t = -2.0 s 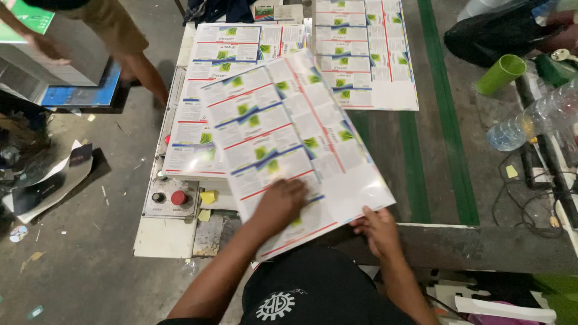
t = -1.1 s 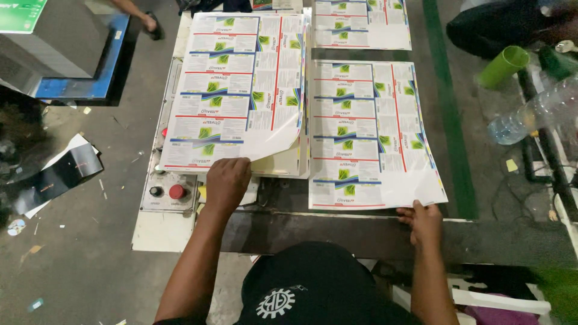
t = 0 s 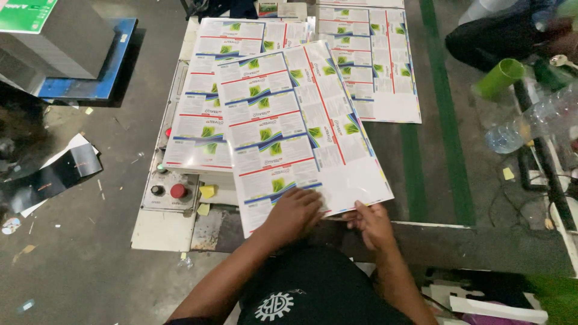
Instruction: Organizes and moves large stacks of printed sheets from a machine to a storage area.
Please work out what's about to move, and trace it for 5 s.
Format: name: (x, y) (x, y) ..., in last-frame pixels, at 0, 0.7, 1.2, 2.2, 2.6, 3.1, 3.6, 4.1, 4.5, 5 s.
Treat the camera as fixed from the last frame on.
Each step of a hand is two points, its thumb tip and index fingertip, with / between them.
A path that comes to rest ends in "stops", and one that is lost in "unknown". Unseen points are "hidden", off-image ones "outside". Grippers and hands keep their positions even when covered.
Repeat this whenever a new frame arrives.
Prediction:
printed label sheet: (296, 135) (386, 149) (385, 148) (387, 83) (389, 20) outside outside outside outside hidden
printed label sheet: (206, 90) (206, 90) (206, 90) (256, 94) (267, 79) (290, 56) (359, 60) (388, 59) (388, 18) outside
printed label sheet: hidden hidden hidden hidden hidden hidden (270, 52) (270, 52) (283, 54) (277, 46)
left hand: (322, 215)/(320, 204) (273, 174)/(258, 151) (270, 182)/(266, 165) (262, 175)/(262, 172) (266, 175)/(267, 167) (280, 151)/(282, 140) (340, 169)/(340, 155) (272, 173)/(271, 157) (271, 167)/(273, 160) (270, 143)/(270, 133)
right hand: (355, 204)/(349, 204) (426, 225)/(425, 221) (425, 223)/(423, 221) (406, 148)/(404, 144) (400, 89)/(397, 88) (383, 102)/(380, 97) (376, 157)/(372, 155) (410, 147)/(408, 143) (405, 92)/(402, 90) (400, 109)/(401, 103)

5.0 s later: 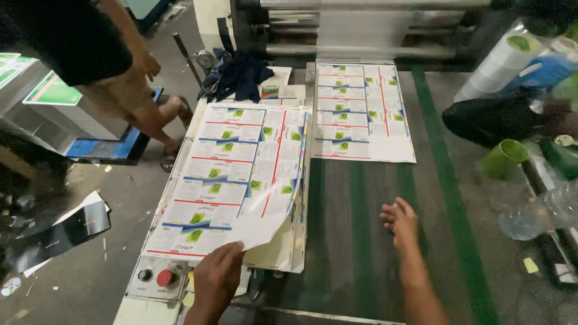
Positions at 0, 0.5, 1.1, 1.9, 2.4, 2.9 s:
printed label sheet: (237, 175) (278, 214) (380, 207) (359, 126) stops
printed label sheet: hidden (189, 182) (189, 182) (227, 199) (273, 227) hidden
left hand: (239, 255)/(239, 244) (311, 301)/(314, 282) (235, 295)/(236, 281) (234, 293)/(233, 280) outside/(293, 324) (226, 289)/(230, 267)
right hand: (396, 205)/(397, 198) (339, 270)/(333, 268) (429, 271)/(428, 264) (372, 239)/(371, 230) (365, 297)/(362, 300) unknown

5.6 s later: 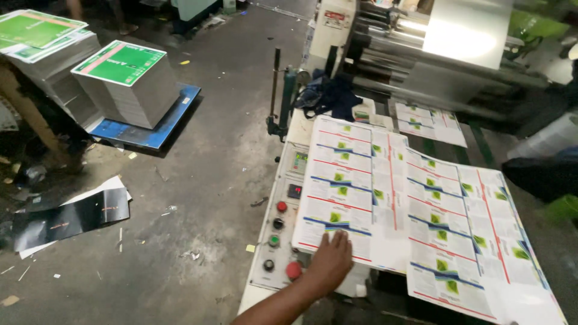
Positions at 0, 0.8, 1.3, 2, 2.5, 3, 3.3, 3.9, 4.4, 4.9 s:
printed label sheet: hidden (444, 127) (463, 111) (463, 111) (463, 111) (463, 111) hidden hidden hidden hidden
printed label sheet: (354, 188) (376, 180) (467, 168) (532, 187) (553, 139) outside stops
printed label sheet: hidden hidden (343, 189) (343, 189) (408, 165) (427, 161) (498, 153) (485, 193) (491, 169) (469, 141)
printed label sheet: hidden hidden hidden hidden hidden hidden hidden (373, 181) (400, 167) (427, 174)
left hand: (348, 265)/(346, 240) (325, 270)/(327, 260) (385, 249)/(394, 235) (394, 263)/(380, 233) (391, 246)/(391, 238) (392, 239)/(391, 228) (439, 226)/(447, 215) (413, 258)/(404, 239) (389, 245)/(389, 237) (392, 252)/(390, 244)

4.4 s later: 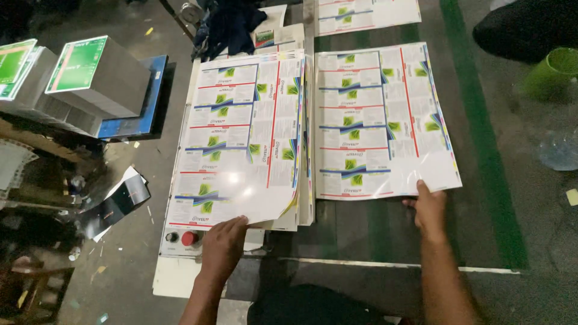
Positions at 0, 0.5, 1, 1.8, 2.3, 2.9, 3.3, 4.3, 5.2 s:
printed label sheet: (381, 119) (382, 74) (351, 6) (351, 6) (351, 6) (351, 6) hidden hidden hidden
printed label sheet: (239, 140) (248, 150) (277, 160) (378, 141) (364, 94) (369, 44) stops
printed label sheet: hidden hidden (199, 165) (199, 165) (227, 142) (251, 155) (288, 158) (372, 107) (350, 62)
printed label sheet: hidden hidden hidden hidden hidden hidden (196, 148) (237, 141) (237, 167)
left hand: (240, 229)/(244, 220) (245, 235)/(247, 227) (304, 232)/(306, 219) (242, 236)/(244, 223) (240, 229)/(244, 221) (279, 230)/(281, 216) (306, 234)/(305, 217) (246, 223)/(248, 218) (294, 221)/(293, 209)
right hand: (420, 182)/(417, 179) (416, 119)/(415, 117) (329, 223)/(326, 211) (414, 208)/(414, 199) (397, 144)/(399, 137) (337, 206)/(333, 193) (353, 209)/(349, 206) (419, 160)/(416, 155) (330, 216)/(327, 204)

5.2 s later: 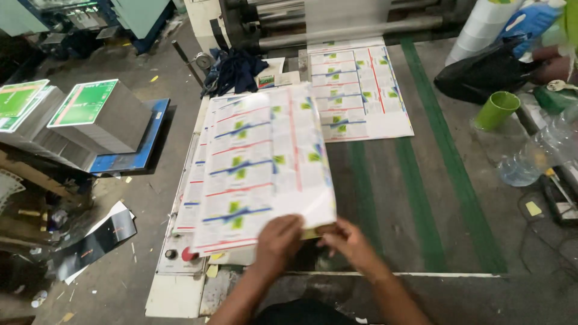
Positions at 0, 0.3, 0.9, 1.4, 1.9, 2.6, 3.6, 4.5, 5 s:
printed label sheet: (264, 167) (289, 180) (379, 171) (368, 126) (358, 85) (358, 85) (358, 85) hidden hidden
printed label sheet: hidden (206, 187) (253, 168) (258, 169) (257, 178) (370, 179) (359, 121) (347, 80) (347, 80)
printed label sheet: hidden hidden hidden hidden (227, 111) (227, 111) (243, 154) (286, 178) (363, 174)
left hand: (300, 233)/(299, 222) (312, 255)/(308, 237) (246, 245)/(247, 235) (249, 245)/(249, 237) (271, 250)/(274, 237) (273, 245)/(259, 215) (257, 233)/(258, 226) (282, 240)/(281, 227) (254, 235)/(252, 220)
right hand: (332, 231)/(328, 221) (345, 232)/(347, 222) (424, 240)/(428, 232) (402, 173)/(404, 167) (357, 217)/(355, 208) (408, 237)/(409, 232) (380, 163)/(379, 161) (354, 232)/(349, 231) (417, 239)/(414, 234)

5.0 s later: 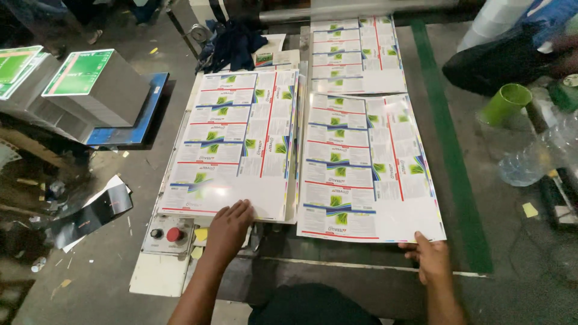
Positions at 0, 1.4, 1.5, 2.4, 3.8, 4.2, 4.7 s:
printed label sheet: (366, 164) (364, 87) (364, 87) (364, 87) hidden hidden hidden
printed label sheet: (235, 143) (238, 143) (254, 143) (386, 156) (363, 65) stops
printed label sheet: hidden hidden (186, 162) (186, 162) (286, 170) (370, 164) (367, 153)
printed label sheet: hidden hidden hidden hidden (196, 144) (196, 144) (239, 145)
left hand: (250, 220)/(249, 204) (240, 214)/(240, 204) (279, 219)/(280, 206) (257, 219)/(260, 201) (323, 245)/(322, 226) (270, 230)/(259, 203) (254, 223)/(255, 218)
right hand: (416, 233)/(412, 228) (390, 174)/(393, 167) (354, 198)/(352, 189) (427, 224)/(426, 220) (353, 222)/(347, 223) (426, 233)/(424, 228) (415, 214)/(412, 209)

